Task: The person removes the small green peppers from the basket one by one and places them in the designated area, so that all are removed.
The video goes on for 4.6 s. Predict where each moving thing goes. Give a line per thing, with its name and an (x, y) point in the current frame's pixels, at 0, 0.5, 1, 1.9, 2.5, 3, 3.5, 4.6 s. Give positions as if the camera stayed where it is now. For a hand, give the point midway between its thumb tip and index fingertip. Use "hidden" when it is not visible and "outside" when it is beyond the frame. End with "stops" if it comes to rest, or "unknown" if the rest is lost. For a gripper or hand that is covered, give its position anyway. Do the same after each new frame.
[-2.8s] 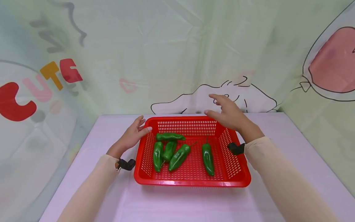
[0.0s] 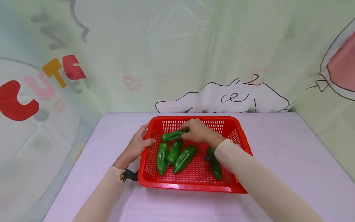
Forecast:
green pepper: (174, 135) (184, 128) (202, 120) (241, 114) (259, 124) (261, 136) (259, 143) (257, 145)
right hand: (188, 134) (198, 125) (217, 118) (261, 115) (277, 127) (276, 139) (275, 147) (273, 150)

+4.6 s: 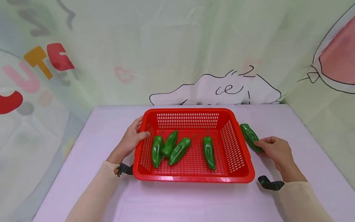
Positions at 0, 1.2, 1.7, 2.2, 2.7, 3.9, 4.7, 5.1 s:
green pepper: (209, 152) (209, 152) (209, 152) (209, 152) (209, 154) (208, 151) (208, 145) (212, 144)
right hand: (266, 142) (255, 114) (224, 123) (215, 134) (214, 142) (210, 142) (210, 135) (213, 131)

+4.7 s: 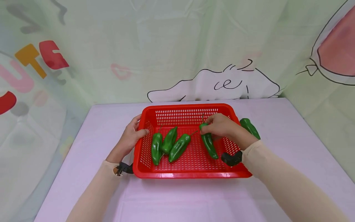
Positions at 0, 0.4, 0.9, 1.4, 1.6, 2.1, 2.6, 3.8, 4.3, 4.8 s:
green pepper: (208, 141) (211, 140) (218, 135) (228, 130) (234, 128) (248, 126) (259, 124) (264, 126) (262, 129) (259, 131)
right hand: (210, 131) (213, 127) (221, 122) (231, 116) (237, 114) (251, 111) (264, 109) (269, 113) (268, 116) (265, 119)

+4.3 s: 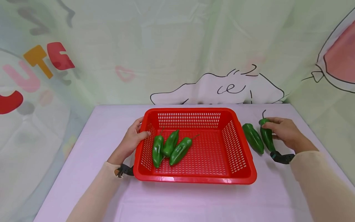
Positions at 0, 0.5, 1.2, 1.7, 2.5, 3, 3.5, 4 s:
right hand: (272, 121) (269, 124) (268, 125) (269, 126) (272, 123) (273, 109) (249, 106) (225, 114)

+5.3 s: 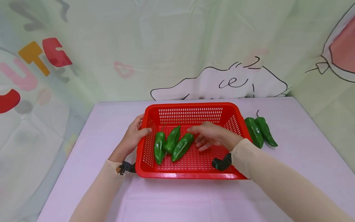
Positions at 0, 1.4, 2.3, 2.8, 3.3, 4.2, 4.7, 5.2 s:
green pepper: (183, 147) (180, 150) (185, 148) (189, 141) (194, 134) (215, 128) (229, 123) (243, 120)
right hand: (197, 133) (185, 139) (189, 137) (192, 131) (197, 122) (219, 114) (235, 107) (247, 104)

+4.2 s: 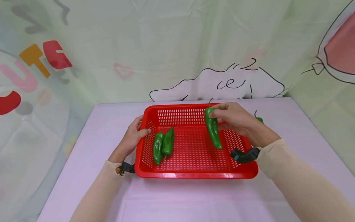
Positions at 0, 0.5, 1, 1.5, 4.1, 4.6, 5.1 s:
green pepper: (212, 128) (226, 124) (240, 120) (254, 120) (271, 131) stops
right hand: (217, 115) (232, 108) (244, 105) (259, 104) (276, 120) stops

